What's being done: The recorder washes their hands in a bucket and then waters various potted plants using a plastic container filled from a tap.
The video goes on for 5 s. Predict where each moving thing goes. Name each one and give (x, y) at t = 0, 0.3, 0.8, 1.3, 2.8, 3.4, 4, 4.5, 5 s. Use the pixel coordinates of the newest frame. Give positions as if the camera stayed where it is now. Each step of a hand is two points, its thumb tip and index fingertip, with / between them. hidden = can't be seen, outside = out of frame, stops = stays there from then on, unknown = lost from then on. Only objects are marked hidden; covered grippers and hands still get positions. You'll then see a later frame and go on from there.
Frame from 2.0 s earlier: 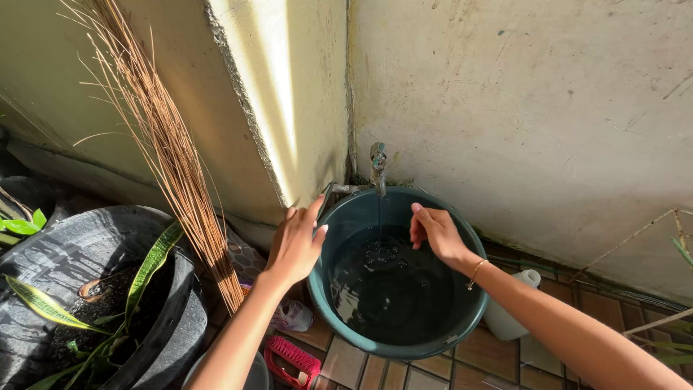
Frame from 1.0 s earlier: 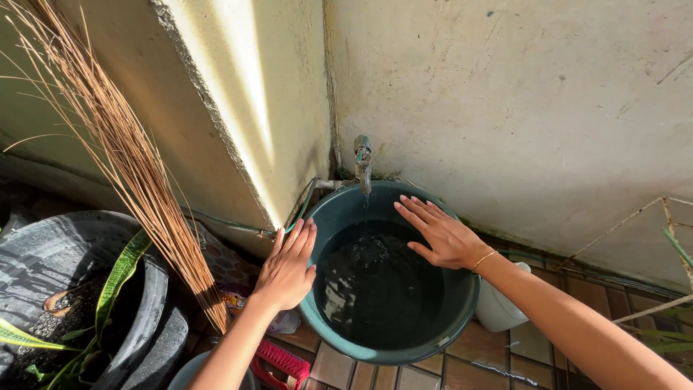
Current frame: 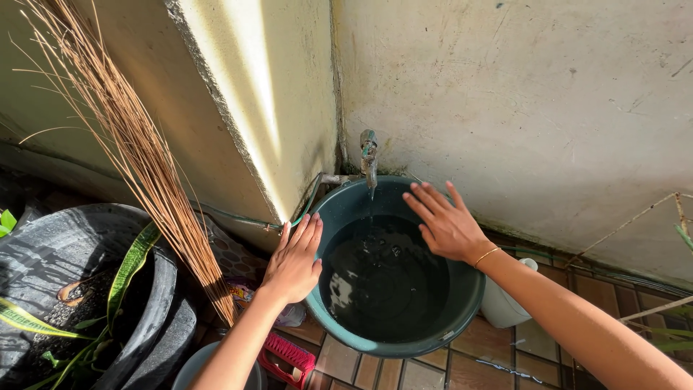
left hand: (319, 261)/(317, 219) (319, 261)/(318, 219) (318, 261)/(317, 221) (321, 252)/(318, 221) (322, 250)/(318, 219) (322, 250)/(318, 220) (320, 250)/(323, 225) (320, 249)/(323, 231) (319, 247)/(323, 233)
right hand: (421, 227)/(407, 192) (425, 213)/(431, 180) (429, 207)/(428, 186) (432, 206)/(428, 186) (423, 210)/(426, 209) (429, 193)/(435, 201) stops

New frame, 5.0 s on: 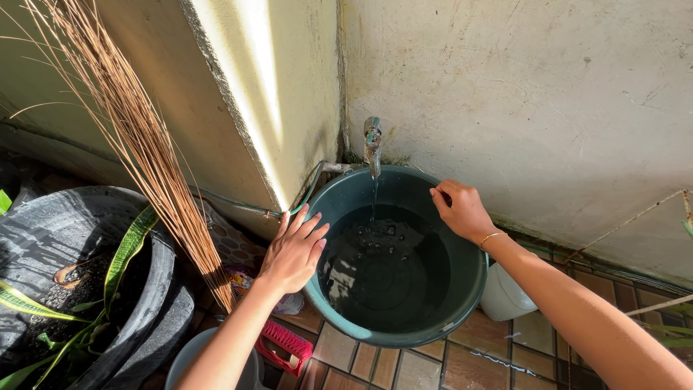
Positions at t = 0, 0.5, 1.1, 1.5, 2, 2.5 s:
left hand: (321, 240)/(325, 225) (322, 241)/(324, 229) (322, 242)/(320, 244) (321, 245)/(319, 250) stops
right hand: (432, 191)/(437, 194) (440, 198)/(435, 173) (442, 200)/(437, 171) (441, 202)/(436, 175) stops

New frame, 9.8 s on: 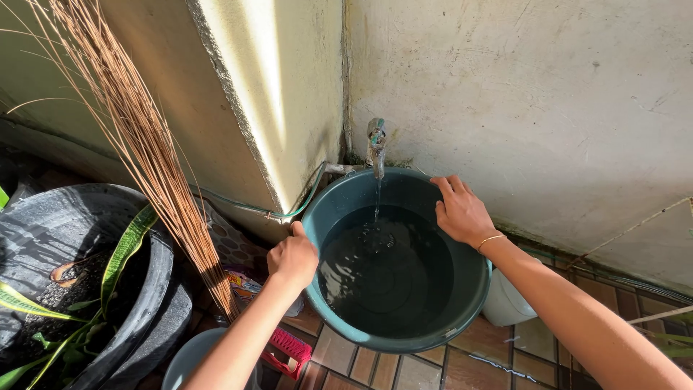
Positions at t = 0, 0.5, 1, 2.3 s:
left hand: (309, 244)/(295, 236) (307, 244)/(297, 237) (309, 245)/(297, 238) (296, 270)/(286, 246)
right hand: (440, 203)/(433, 180) (439, 203)/(434, 180) (440, 204)/(433, 180) (455, 221)/(469, 205)

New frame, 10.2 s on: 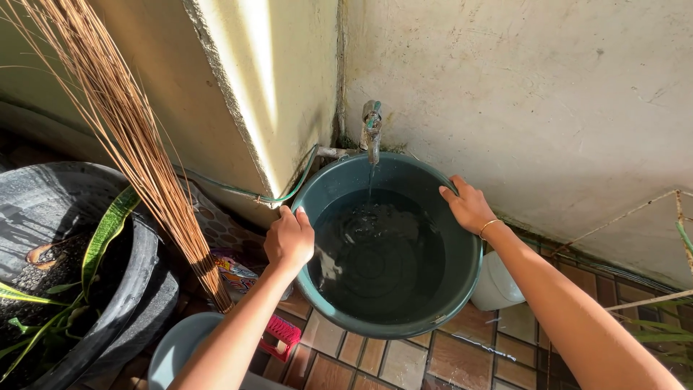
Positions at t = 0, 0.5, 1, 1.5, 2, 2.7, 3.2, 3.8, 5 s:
brown stick broom: (137, 143) (137, 143) (137, 143) (137, 143) (137, 143) (137, 143) (137, 143) (137, 143) (136, 126)
left hand: (301, 209)/(292, 219) (300, 208)/(293, 220) (301, 207)/(294, 218) (301, 205)/(294, 218) (302, 206)/(292, 217) (302, 206)/(294, 217) (302, 206)/(295, 217) (184, 146)/(161, 189) (134, 159)/(148, 170)

